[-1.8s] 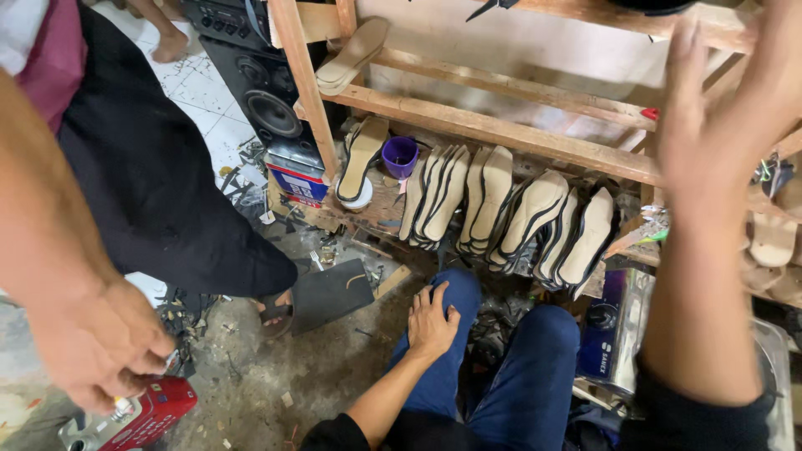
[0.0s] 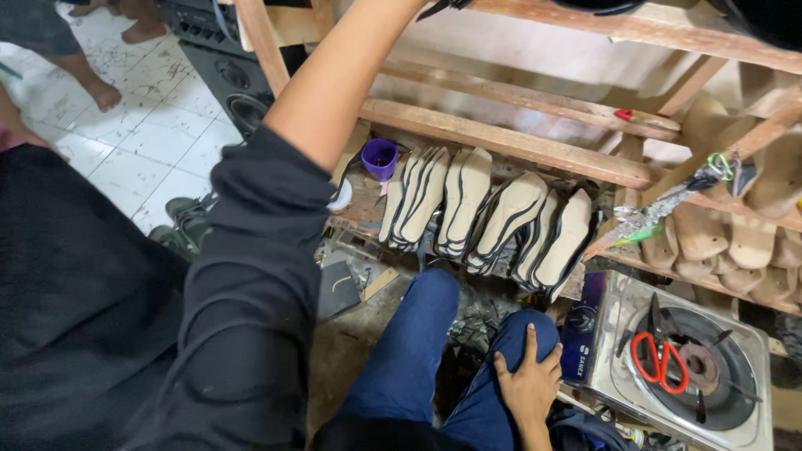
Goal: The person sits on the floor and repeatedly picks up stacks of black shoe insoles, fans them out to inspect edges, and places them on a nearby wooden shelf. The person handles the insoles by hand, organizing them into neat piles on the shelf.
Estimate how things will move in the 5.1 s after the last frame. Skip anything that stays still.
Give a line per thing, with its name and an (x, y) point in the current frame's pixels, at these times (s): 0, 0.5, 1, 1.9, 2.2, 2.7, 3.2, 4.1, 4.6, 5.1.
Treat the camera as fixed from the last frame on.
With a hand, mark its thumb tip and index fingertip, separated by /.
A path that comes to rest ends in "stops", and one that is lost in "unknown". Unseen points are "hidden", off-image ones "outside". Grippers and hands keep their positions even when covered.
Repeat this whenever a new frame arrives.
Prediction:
stack of black shoe pieces: hidden hidden (348, 44) (549, 321) (540, 318) (538, 316) (551, 312) (551, 306) (556, 314) (538, 312)
right hand: (490, 345)/(534, 308) (489, 344)/(534, 309) (495, 347)/(535, 316) (566, 339)/(547, 306) (563, 343)/(551, 308) (554, 346)/(537, 316) (527, 358)/(547, 320) (515, 367)/(528, 328) (552, 361)/(543, 331) (584, 357)/(536, 317)

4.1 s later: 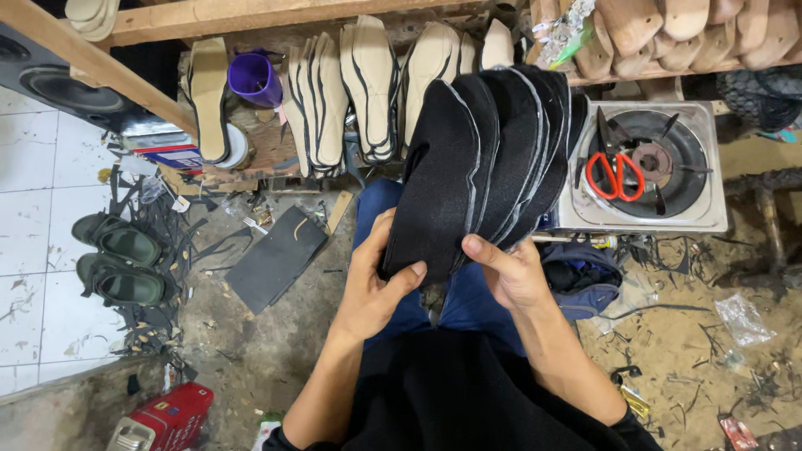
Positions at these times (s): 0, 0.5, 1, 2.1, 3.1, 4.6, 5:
stack of black shoe pieces: (482, 169) (489, 175) (473, 180) (471, 192) (473, 175) (498, 177) (491, 222)
left hand: (424, 267)/(425, 217) (443, 262)/(435, 211) (432, 262)/(422, 220) (403, 264)/(409, 234) (436, 278)/(431, 235) (443, 286)/(432, 250) (441, 316)/(439, 280)
right hand: (469, 244)/(471, 199) (502, 222)/(488, 194) (530, 206)/(474, 185) (489, 207)/(485, 178) (491, 204)/(500, 168) (516, 219)/(499, 197) (522, 230)/(531, 204)

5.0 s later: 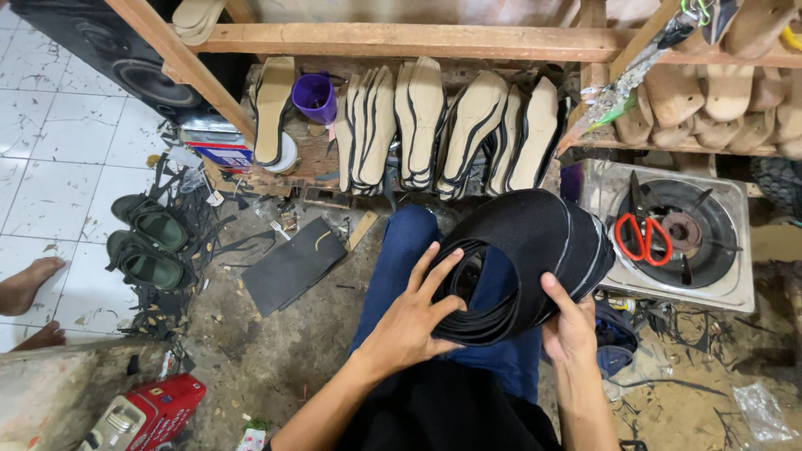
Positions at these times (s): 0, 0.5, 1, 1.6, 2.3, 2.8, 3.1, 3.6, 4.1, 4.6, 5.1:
stack of black shoe pieces: (520, 266) (512, 283) (508, 309) (513, 300) outside outside (309, 29) stops
stack of black shoe pieces: hidden hidden hidden hidden hidden hidden hidden hidden outside (539, 246) (532, 240)
left hand: (457, 349)/(461, 313) (453, 360)/(462, 328) (471, 383)/(485, 345) (481, 358)/(474, 326) outside outside unknown
right hand: (547, 279)/(558, 254) (556, 270)/(619, 256) (527, 303)/(558, 252) (530, 285)/(572, 246) (492, 270)/(507, 243) (489, 271)/(499, 248) (489, 271)/(499, 247) (493, 270)/(502, 247) (500, 265)/(507, 246) (552, 286)/(570, 244) (562, 295)/(557, 245)

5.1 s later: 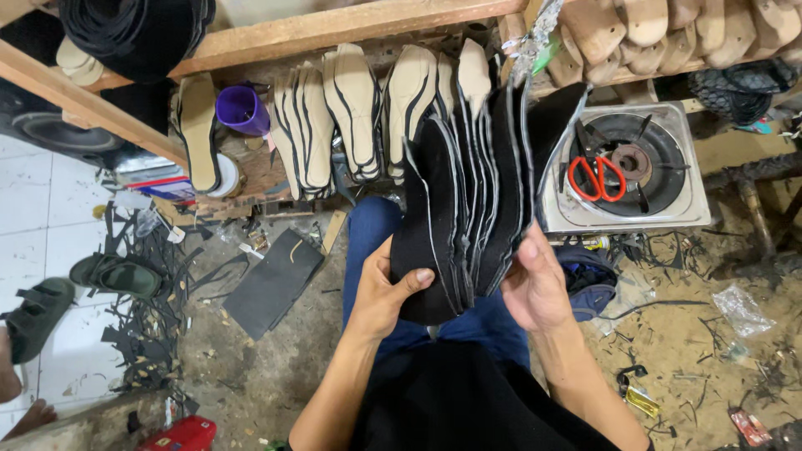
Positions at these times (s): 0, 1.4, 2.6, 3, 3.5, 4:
stack of black shoe pieces: (476, 207) (473, 221) (474, 215) (457, 228) (459, 223) (471, 207)
left hand: (433, 273)/(429, 239) (429, 288)/(429, 252) (432, 289)/(432, 247) (438, 270)/(436, 232) (422, 235)/(433, 230) (419, 235)/(426, 218)
right hand: (514, 254)/(504, 205) (509, 232)/(496, 208) (499, 233)/(497, 207) (523, 208)/(479, 196) (471, 243)/(463, 219) (478, 251)/(482, 208)

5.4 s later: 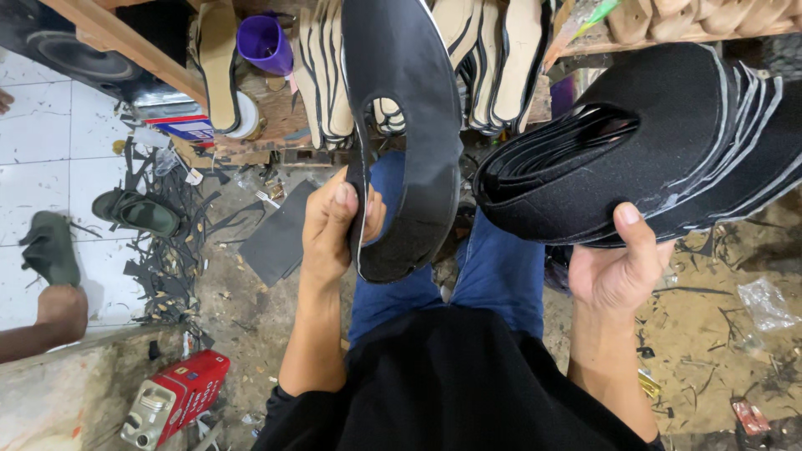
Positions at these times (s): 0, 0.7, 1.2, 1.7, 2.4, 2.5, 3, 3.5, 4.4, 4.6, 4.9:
stack of black shoe pieces: (639, 150) (534, 144) (496, 172) (495, 152) (493, 151) (496, 152) (490, 151) (492, 150) (350, 163) (352, 186) (398, 180)
small bunch of black shoe pieces: hidden hidden hidden hidden hidden hidden hidden hidden (467, 203) (476, 207) (574, 156)
left hand: (341, 188)/(367, 208) (503, 244)/(462, 169) (472, 245)/(467, 207) (455, 236)/(444, 193) (444, 231)/(434, 185) (440, 232)/(431, 185) (437, 233)/(426, 187) (442, 234)/(430, 186) (380, 248)/(359, 208) (378, 266)/(357, 221) (408, 275)/(394, 228)
right hand: (621, 214)/(657, 160) (522, 211)/(537, 169) (579, 193)/(506, 170) (555, 191)/(538, 161) (588, 186)/(527, 154) (591, 187)/(527, 155) (557, 197)/(523, 170) (552, 195)/(530, 172) (485, 236)/(494, 254) (509, 239)/(485, 245) (560, 202)/(527, 186)

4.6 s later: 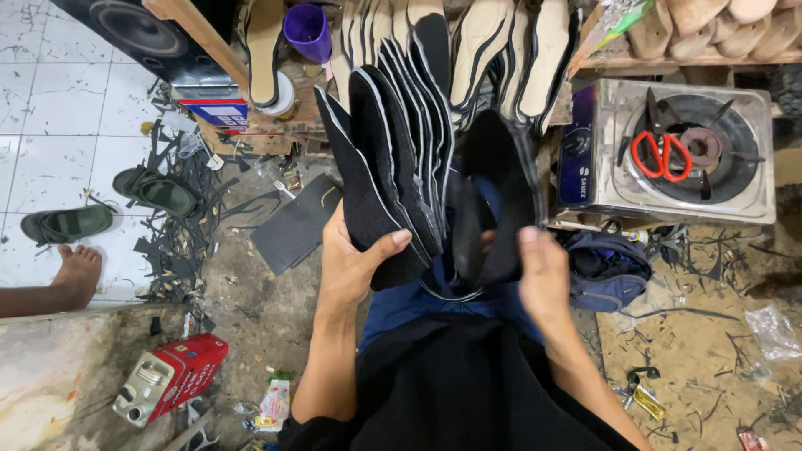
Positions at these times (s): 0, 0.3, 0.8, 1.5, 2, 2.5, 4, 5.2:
stack of black shoe pieces: (391, 157) (435, 155) (437, 148) (416, 144) (415, 153) (298, 152) (429, 154) (382, 156)
small bunch of black shoe pieces: (499, 198) (603, 143) (592, 115) (594, 132) (557, 133) (598, 144) (559, 108) (543, 134)
left hand: (408, 235)/(390, 192) (436, 246)/(425, 202) (442, 222)/(438, 199) (423, 207)/(412, 187) (420, 200)/(412, 178) (331, 191)/(315, 178) (436, 194)/(438, 176) (376, 176)/(385, 157)
right hand: (530, 228)/(505, 236) (587, 185)/(555, 171) (565, 161)/(563, 122) (528, 180)/(567, 145) (490, 203)/(545, 146) (537, 200)/(596, 156) (508, 176)/(506, 158) (523, 195)/(521, 192)

